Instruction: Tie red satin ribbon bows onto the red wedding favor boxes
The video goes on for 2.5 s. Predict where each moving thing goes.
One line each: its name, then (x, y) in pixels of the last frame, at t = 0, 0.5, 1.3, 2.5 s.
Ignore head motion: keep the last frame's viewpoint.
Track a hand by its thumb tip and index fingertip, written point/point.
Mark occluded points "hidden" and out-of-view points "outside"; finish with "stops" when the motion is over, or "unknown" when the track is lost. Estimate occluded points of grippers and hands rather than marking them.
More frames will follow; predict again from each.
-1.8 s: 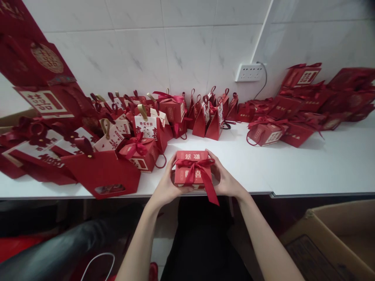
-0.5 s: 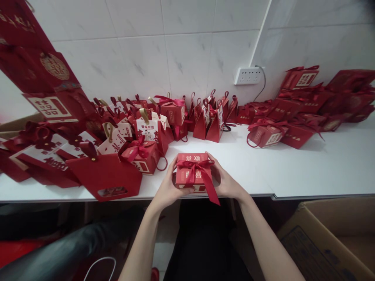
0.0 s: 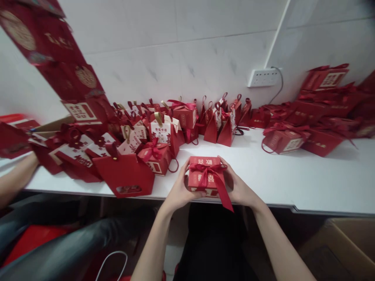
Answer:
red favor box with gold characters and satin bow: (206, 176) (205, 179) (202, 153) (189, 144)
left hand: (206, 194)/(190, 159) (206, 203)/(188, 158) (204, 161)/(187, 137) (220, 169)/(212, 153)
right hand: (214, 196)/(217, 155) (211, 196)/(216, 158) (217, 174)/(221, 152) (218, 171)/(215, 167)

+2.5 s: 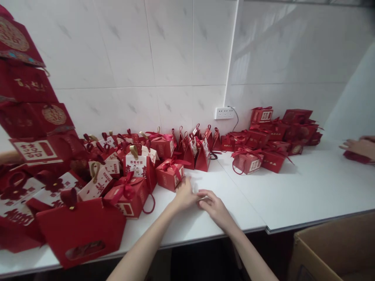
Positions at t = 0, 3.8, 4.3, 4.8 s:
left hand: (203, 197)/(194, 179) (195, 187)/(199, 187) stops

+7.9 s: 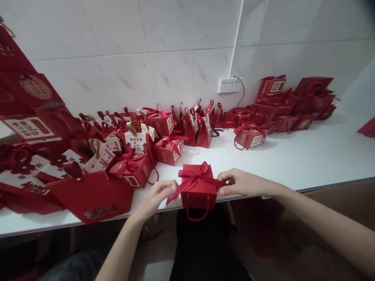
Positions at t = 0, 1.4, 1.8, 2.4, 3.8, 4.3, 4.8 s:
red favor box with gold characters and satin bow: (169, 150) (169, 150) (167, 151) (191, 165) outside outside outside
left hand: (177, 184)/(173, 197) (166, 180)/(168, 189) (218, 224)/(219, 209) (191, 208)/(160, 157) unknown
right hand: (215, 190)/(222, 192) (204, 147)/(206, 148) (168, 157)/(176, 133) (183, 194)/(241, 148) outside outside outside

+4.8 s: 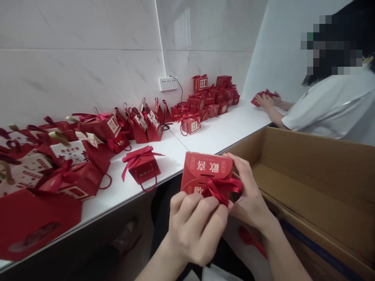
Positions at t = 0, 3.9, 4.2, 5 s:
red favor box with gold characters and satin bow: (206, 180) (210, 167) (204, 166) (199, 166)
left hand: (224, 205)/(224, 207) (205, 195)/(196, 162) (193, 182)/(193, 174) (199, 180)/(187, 173)

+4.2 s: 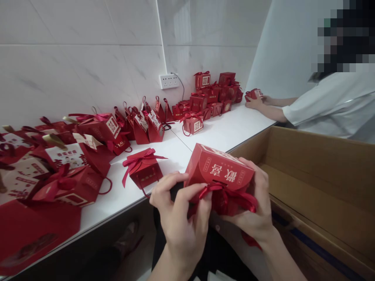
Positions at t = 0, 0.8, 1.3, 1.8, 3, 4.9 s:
red favor box with gold characters and satin bow: (219, 180) (212, 179) (215, 180) (217, 181) (213, 178) (222, 167)
left hand: (204, 194)/(203, 185) (208, 190)/(196, 183) (198, 191)/(186, 173) (199, 189)/(186, 176) (196, 186)/(183, 174) (218, 186)/(228, 181)
right hand: (215, 207)/(248, 162) (207, 206)/(241, 162) (212, 206)/(247, 166) (212, 209)/(249, 170) (210, 204)/(244, 168) (232, 179)/(232, 162)

